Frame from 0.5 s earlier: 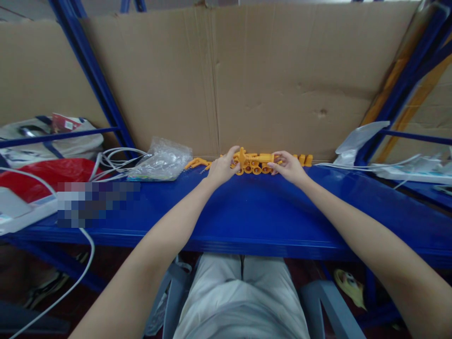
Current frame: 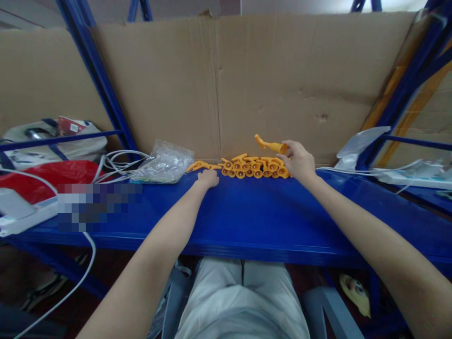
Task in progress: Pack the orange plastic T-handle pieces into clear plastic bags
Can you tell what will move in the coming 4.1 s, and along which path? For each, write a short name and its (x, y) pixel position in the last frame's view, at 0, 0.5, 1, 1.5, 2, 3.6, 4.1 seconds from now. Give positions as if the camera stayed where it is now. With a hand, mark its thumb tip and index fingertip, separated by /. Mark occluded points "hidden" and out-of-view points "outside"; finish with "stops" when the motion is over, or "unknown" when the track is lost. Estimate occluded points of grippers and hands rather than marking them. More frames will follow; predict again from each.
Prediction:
orange T-handle corkscrew with sleeve: (272, 146) (262, 154) (262, 158) stops
orange T-handle corkscrew: hidden hidden (208, 169) (210, 166) (225, 183) (240, 189) (241, 190)
left hand: (217, 177)/(216, 176) (214, 175)/(213, 172) (214, 175)/(215, 173) (214, 159)/(217, 160) (232, 161)/(230, 167) (250, 190)/(247, 189) (250, 190)/(248, 190)
right hand: (278, 153)/(280, 143) (265, 155)/(260, 153) (264, 170)/(260, 161) (264, 174)/(261, 160) (265, 172)/(263, 158) unknown

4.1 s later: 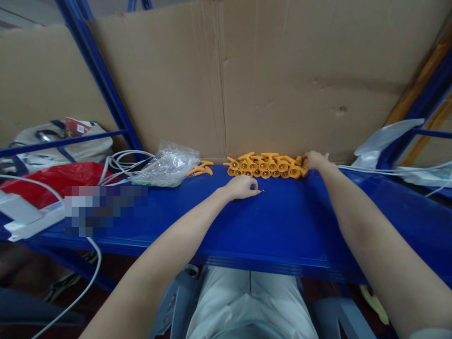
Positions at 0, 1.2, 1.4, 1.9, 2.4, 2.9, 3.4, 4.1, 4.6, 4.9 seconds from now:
orange T-handle corkscrew: (248, 191) (240, 192) (242, 192) (253, 186) (252, 180) (251, 175) stops
orange plastic sleeve: (305, 163) (314, 164) (314, 163) (290, 176) (286, 181) (279, 177) (275, 177) stops
left hand: (258, 192)/(255, 192) (244, 190)/(244, 188) (237, 196)/(237, 194) (250, 187)/(249, 185) (248, 183)/(247, 181) (254, 178)/(252, 174) (253, 180)/(250, 176) (253, 180)/(248, 174) stops
right hand: (307, 163)/(301, 161) (306, 172)/(313, 171) (309, 170)/(312, 168) (286, 179)/(281, 174) (286, 184)/(278, 178) (274, 180)/(266, 172) (274, 183)/(267, 170) (272, 169)/(278, 178) (275, 168)/(279, 179) (273, 180)/(273, 171)

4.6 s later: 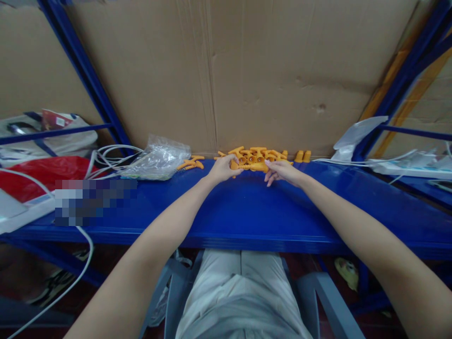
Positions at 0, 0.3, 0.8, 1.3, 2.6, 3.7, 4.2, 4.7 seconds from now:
orange T-handle corkscrew: (239, 167) (239, 167) (239, 167) (239, 167) (264, 141) (272, 149) stops
orange plastic sleeve: (259, 167) (259, 167) (259, 167) (260, 167) (276, 145) (279, 161) stops
orange T-handle corkscrew: hidden hidden hidden hidden (189, 164) (195, 165) (203, 166) (217, 163)
left hand: (242, 171)/(237, 165) (241, 171)/(236, 165) (241, 171)/(237, 166) (240, 170)/(237, 164) (199, 172)/(199, 166) (199, 170)/(201, 161) (204, 162)/(204, 159) (217, 155)/(216, 151)
right hand: (262, 160)/(266, 171) (260, 172)/(260, 163) (260, 167)/(262, 169) (261, 159)/(264, 171) (270, 148)/(271, 141) (274, 167)/(272, 152) (271, 171)/(274, 151) (276, 173)/(277, 153)

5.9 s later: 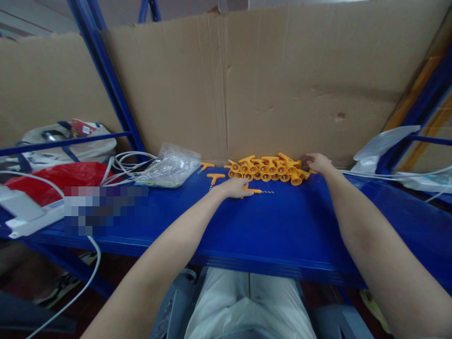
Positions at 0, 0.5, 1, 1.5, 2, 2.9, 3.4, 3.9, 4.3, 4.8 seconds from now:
orange T-handle corkscrew: (252, 191) (252, 191) (252, 191) (245, 179) (247, 180) (250, 179) stops
orange plastic sleeve: hidden (306, 165) (317, 169) (293, 182) (282, 181) (277, 180) (274, 180) stops
left hand: (253, 193)/(246, 192) (253, 193)/(247, 192) (254, 193)/(245, 192) (248, 181)/(243, 180) (248, 182)/(242, 178) (252, 181)/(248, 179) (256, 181)/(251, 178) (254, 180)/(250, 177) stops
right hand: (307, 163)/(303, 156) (299, 166)/(299, 163) (317, 167)/(318, 161) (286, 188)/(285, 185) (281, 185)/(276, 178) (277, 183)/(270, 177) (276, 186)/(268, 173) (274, 179)/(274, 174) (275, 172)/(276, 174) (274, 178)/(278, 180)

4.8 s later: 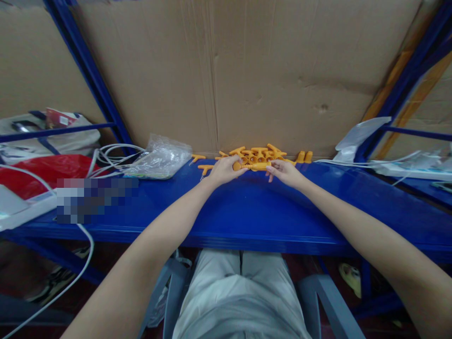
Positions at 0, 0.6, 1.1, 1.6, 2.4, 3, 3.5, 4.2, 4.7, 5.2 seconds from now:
orange T-handle corkscrew: (241, 167) (243, 165) (250, 167) (259, 137) (234, 148) stops
orange plastic sleeve: (260, 167) (262, 166) (269, 164) (277, 137) (232, 152) (231, 160) stops
orange T-handle corkscrew: (205, 169) (205, 169) (205, 169) (208, 170) (228, 180) stops
left hand: (246, 168)/(241, 164) (246, 168)/(242, 163) (242, 165)/(238, 152) (217, 175)/(214, 170) (231, 175)/(228, 177) stops
right hand: (262, 167)/(266, 170) (264, 158)/(268, 175) (270, 154)/(276, 161) (276, 131)/(281, 136) (232, 154)/(233, 148) (229, 151)/(233, 142) (303, 152)/(301, 144) (302, 159)/(303, 152) stops

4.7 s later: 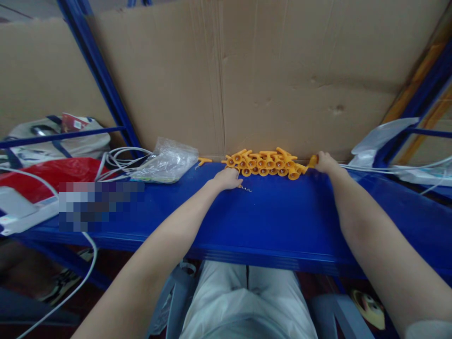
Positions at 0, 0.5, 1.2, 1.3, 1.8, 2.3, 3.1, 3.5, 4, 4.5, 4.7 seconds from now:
orange T-handle corkscrew: (238, 185) (238, 184) (239, 184) (239, 184) (239, 184) (238, 184) (243, 184) (247, 181) (246, 175) stops
orange plastic sleeve: (313, 162) (313, 162) (318, 166) (318, 169) (317, 173) (316, 170) (309, 178) (311, 180) (295, 174) (280, 175) (276, 175)
left hand: (241, 180)/(236, 183) (241, 181)/(236, 183) (241, 180)/(236, 182) (241, 180)/(236, 183) (241, 180)/(235, 183) (235, 176)/(233, 179) (232, 188)/(239, 183) (237, 184)/(241, 182) (240, 180)/(242, 174) stops
right hand: (313, 164)/(314, 156) (315, 163)/(316, 157) (318, 163)/(316, 164) (318, 166)/(317, 168) (316, 169)/(315, 170) (315, 165)/(314, 166) (308, 168)/(309, 176) (308, 187)/(308, 185) (294, 179)/(290, 174) (279, 179)/(274, 173) (275, 179)/(270, 173)

